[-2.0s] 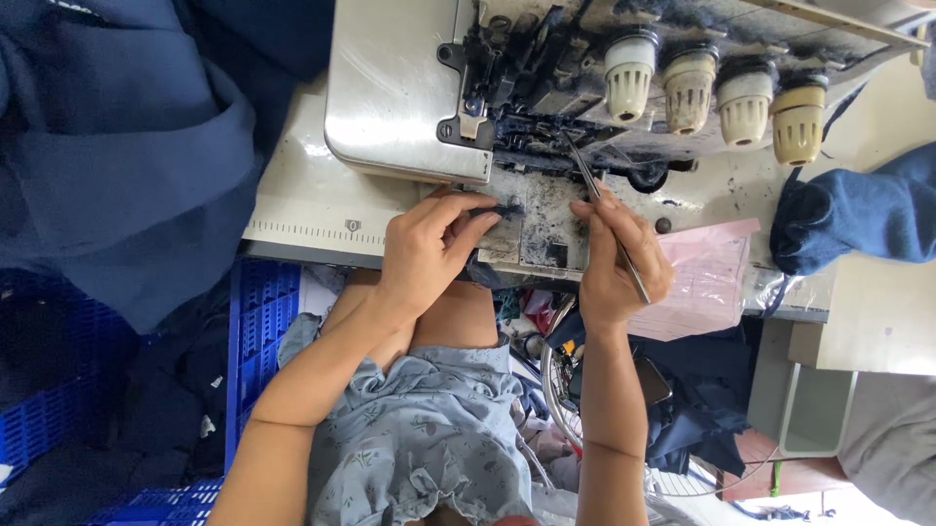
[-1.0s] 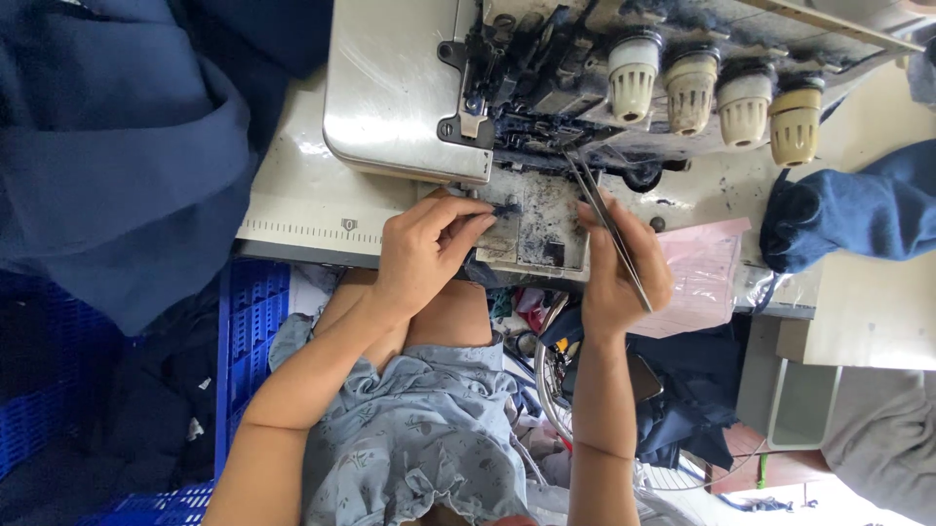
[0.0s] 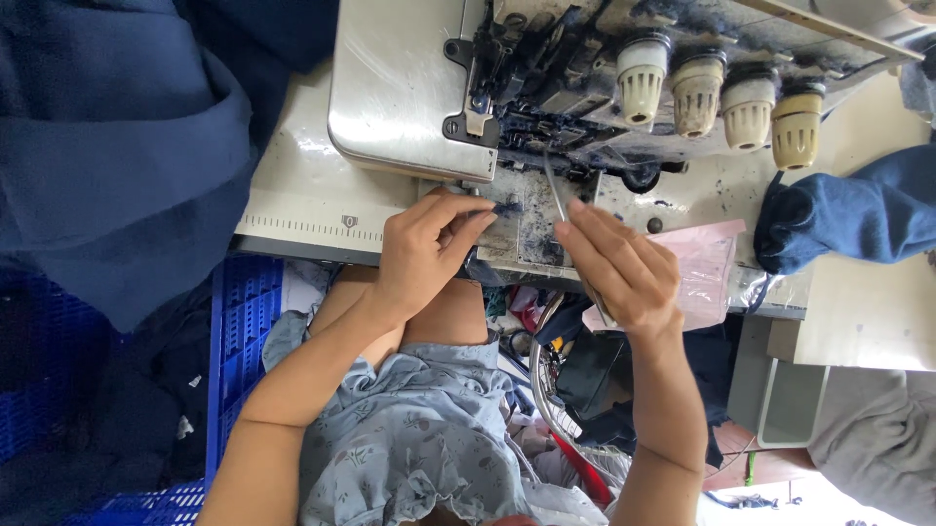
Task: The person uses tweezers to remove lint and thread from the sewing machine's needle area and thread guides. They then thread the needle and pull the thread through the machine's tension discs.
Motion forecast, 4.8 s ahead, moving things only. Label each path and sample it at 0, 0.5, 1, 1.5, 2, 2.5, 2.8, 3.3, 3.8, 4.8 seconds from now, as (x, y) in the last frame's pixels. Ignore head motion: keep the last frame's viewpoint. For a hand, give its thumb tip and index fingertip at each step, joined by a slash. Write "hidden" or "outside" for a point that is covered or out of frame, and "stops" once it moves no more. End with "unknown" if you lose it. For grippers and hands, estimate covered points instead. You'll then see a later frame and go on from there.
metal tweezers: (572, 238) (593, 273) (594, 269) (584, 263) (558, 227) (548, 223) (547, 219) (567, 217) (566, 209) (567, 219)
left hand: (488, 216)/(494, 204) (509, 200)/(515, 174) (516, 205)/(519, 193) (518, 206)/(522, 193) (430, 213)/(436, 203) (420, 197)/(429, 189) (421, 195)/(427, 187) (424, 197)/(429, 190) stops
right hand: (574, 239)/(555, 228) (573, 264)/(575, 262) (577, 269)/(591, 260) (560, 264)/(571, 260) (551, 218)/(542, 214) (541, 212)/(529, 206) (539, 211)/(526, 204) (546, 206)/(546, 200) stops

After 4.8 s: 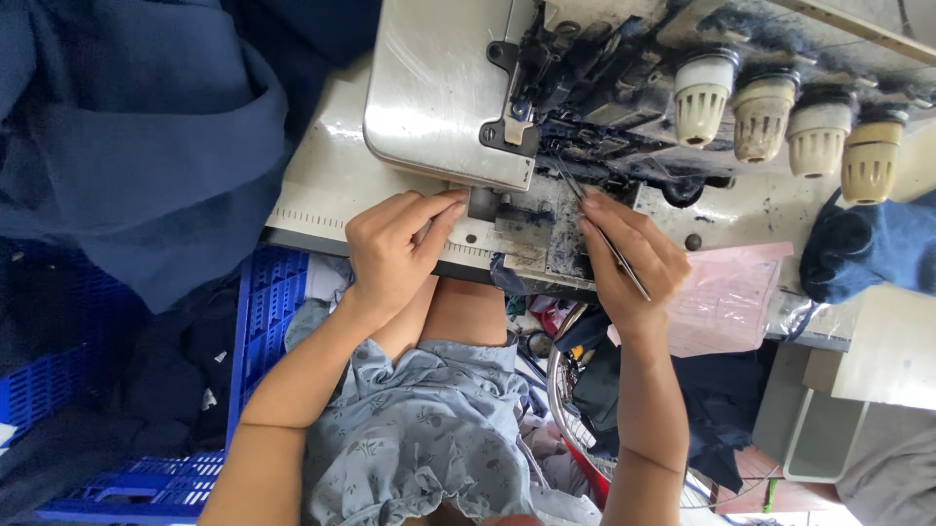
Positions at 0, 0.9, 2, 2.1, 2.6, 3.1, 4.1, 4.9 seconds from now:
metal tweezers: (601, 232) (590, 233) (588, 232) (587, 231) (609, 228) (607, 221) (631, 223) (603, 217)
left hand: (455, 201)/(464, 197) (458, 203)/(467, 201) (460, 203)/(468, 201) (460, 203)/(465, 201) (458, 204)/(464, 200) (458, 206)/(465, 199) (558, 184)/(550, 191) (553, 180)/(551, 185)
right hand: (574, 215)/(578, 211) (575, 220)/(570, 219) (574, 217)/(566, 215) (573, 218)/(564, 216) (584, 221)/(589, 217) (579, 211)/(585, 206) (622, 216)/(630, 205) (580, 201)/(582, 192)

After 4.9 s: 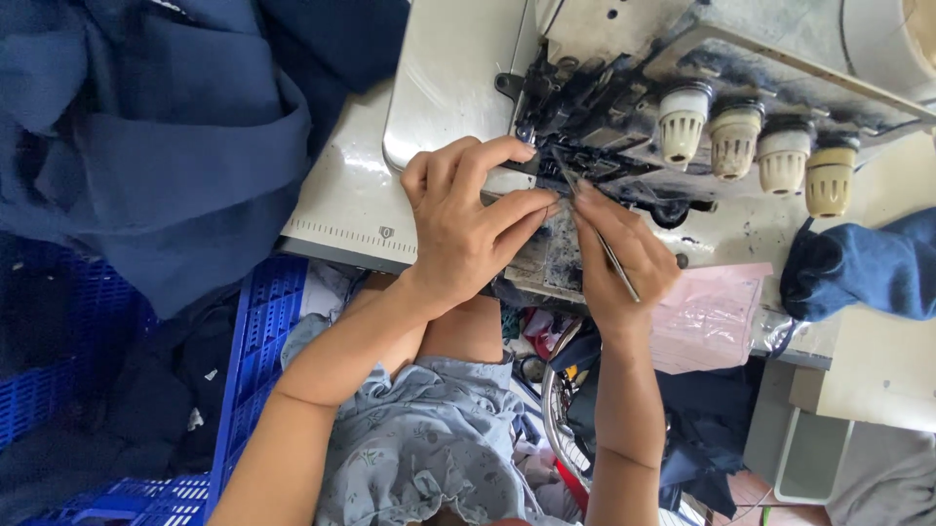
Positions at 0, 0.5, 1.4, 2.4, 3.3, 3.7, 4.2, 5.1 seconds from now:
metal tweezers: (597, 226) (597, 230) (629, 324) (639, 261) (680, 317) (658, 260) (655, 243) (616, 249)
right hand: (576, 213)/(578, 203) (583, 218)/(585, 209) (609, 316)/(618, 299) (630, 233)/(631, 225) (657, 291)/(670, 287) (641, 239)/(650, 231) (643, 219)/(642, 208) (606, 236)/(609, 229)

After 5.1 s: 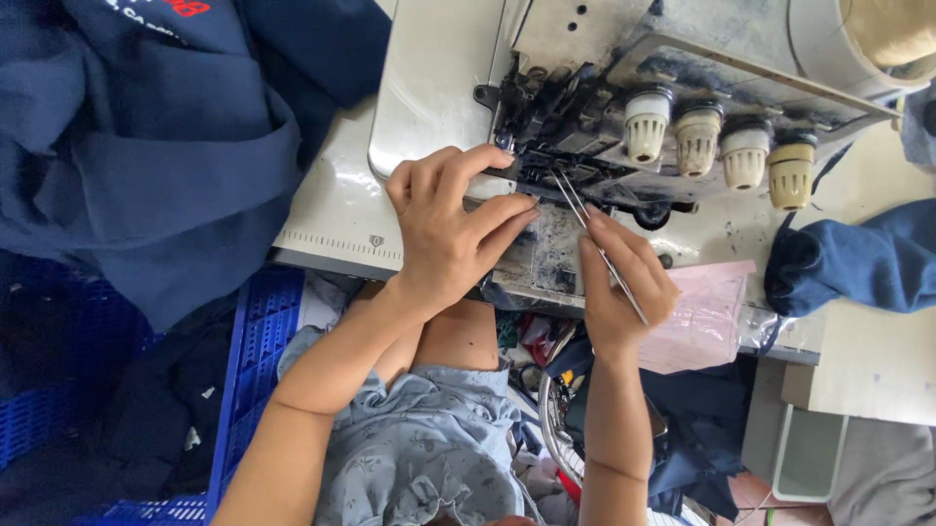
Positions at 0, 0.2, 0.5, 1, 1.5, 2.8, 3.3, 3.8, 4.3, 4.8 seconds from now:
metal tweezers: (600, 247) (583, 234) (590, 243) (572, 239) (581, 248) (601, 328) (593, 282) (573, 240) stops
left hand: (537, 199)/(529, 204) (536, 197)/(530, 203) (536, 201)/(531, 203) (534, 197)/(532, 203) (538, 200)/(533, 200) (538, 205)/(529, 207) (544, 217)/(536, 191) (535, 206)/(530, 196) stops
right hand: (589, 234)/(591, 227) (565, 214)/(566, 208) (577, 228)/(583, 222) (559, 224)/(559, 216) (567, 231)/(569, 225) (577, 318)/(586, 312) (584, 281)/(592, 279) (560, 230)/(562, 226) stops

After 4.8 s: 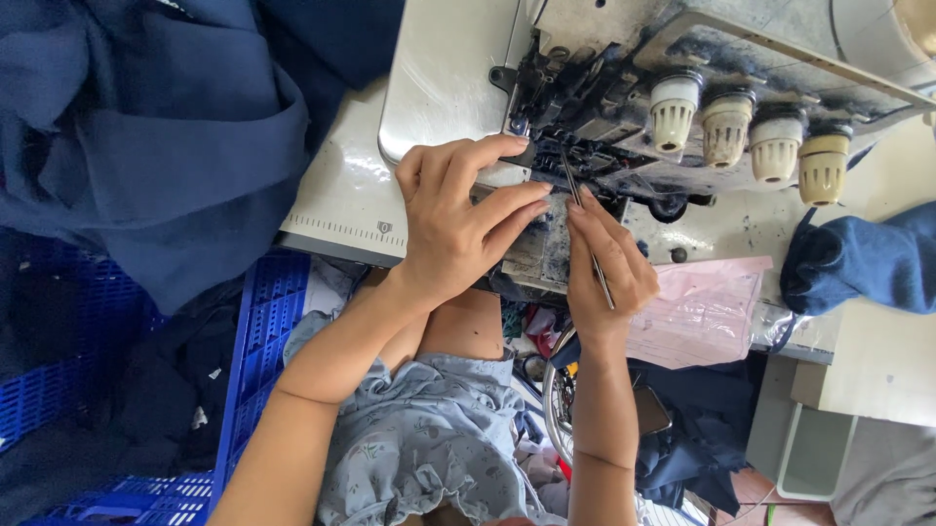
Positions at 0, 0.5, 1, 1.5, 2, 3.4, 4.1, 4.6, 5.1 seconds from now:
metal tweezers: (586, 229) (582, 230) (589, 233) (621, 205) (620, 200) (577, 238) (571, 235) (563, 270) (575, 309)
left hand: (549, 195)/(545, 186) (550, 192)/(546, 185) (549, 195)/(546, 185) (548, 195)/(544, 189) (547, 193)/(543, 187) (542, 191)/(540, 186) (542, 186)/(543, 186) (541, 184)/(542, 149) (545, 186)/(540, 186)
right hand: (572, 218)/(576, 211) (569, 220)/(571, 214) (575, 222)/(578, 216) (624, 212)/(629, 194) (628, 202)/(628, 184) (567, 221)/(567, 214) (563, 215)/(563, 210) (553, 264)/(550, 263) (561, 298)/(563, 299)

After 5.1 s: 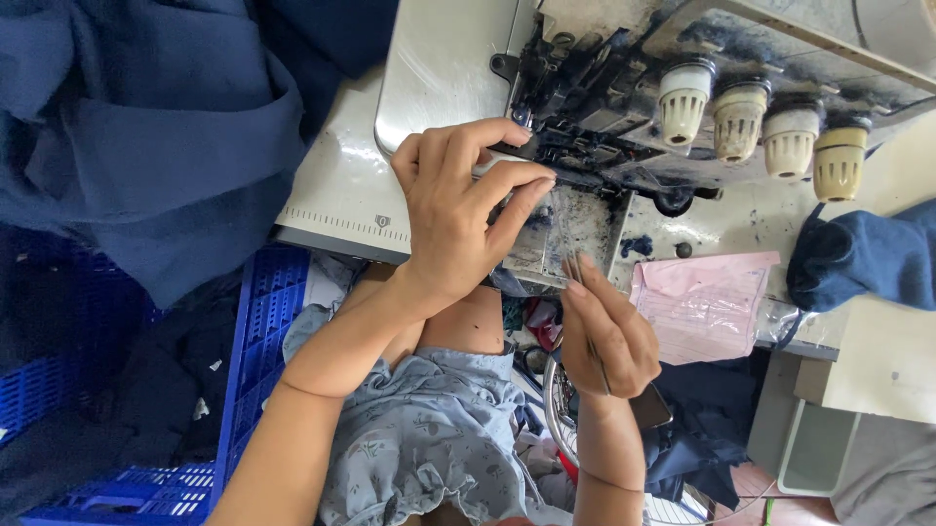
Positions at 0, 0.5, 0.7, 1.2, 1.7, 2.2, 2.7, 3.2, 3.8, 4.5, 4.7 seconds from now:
metal tweezers: (581, 301) (576, 284) (579, 283) (587, 231) (582, 238) (582, 231) (584, 230) (622, 244) (604, 340) (632, 269) (635, 189)
left hand: (551, 174)/(546, 174) (544, 170)/(536, 174) (537, 165)/(538, 166) (508, 168)/(498, 165) (519, 167)/(501, 164) (524, 167)/(502, 165) (524, 166)/(506, 163) (528, 163)/(534, 139) (494, 303)/(503, 303) (483, 247)/(494, 242) (487, 246)/(497, 236)
right hand: (566, 290)/(568, 291) (564, 282)/(562, 283) (569, 279)/(567, 282) (573, 219)/(575, 218) (569, 228)/(568, 222) (571, 219)/(568, 216) (569, 219)/(575, 214) (614, 249)/(627, 249) (611, 302)/(557, 338) (614, 224)/(607, 261) (586, 163)/(597, 167)

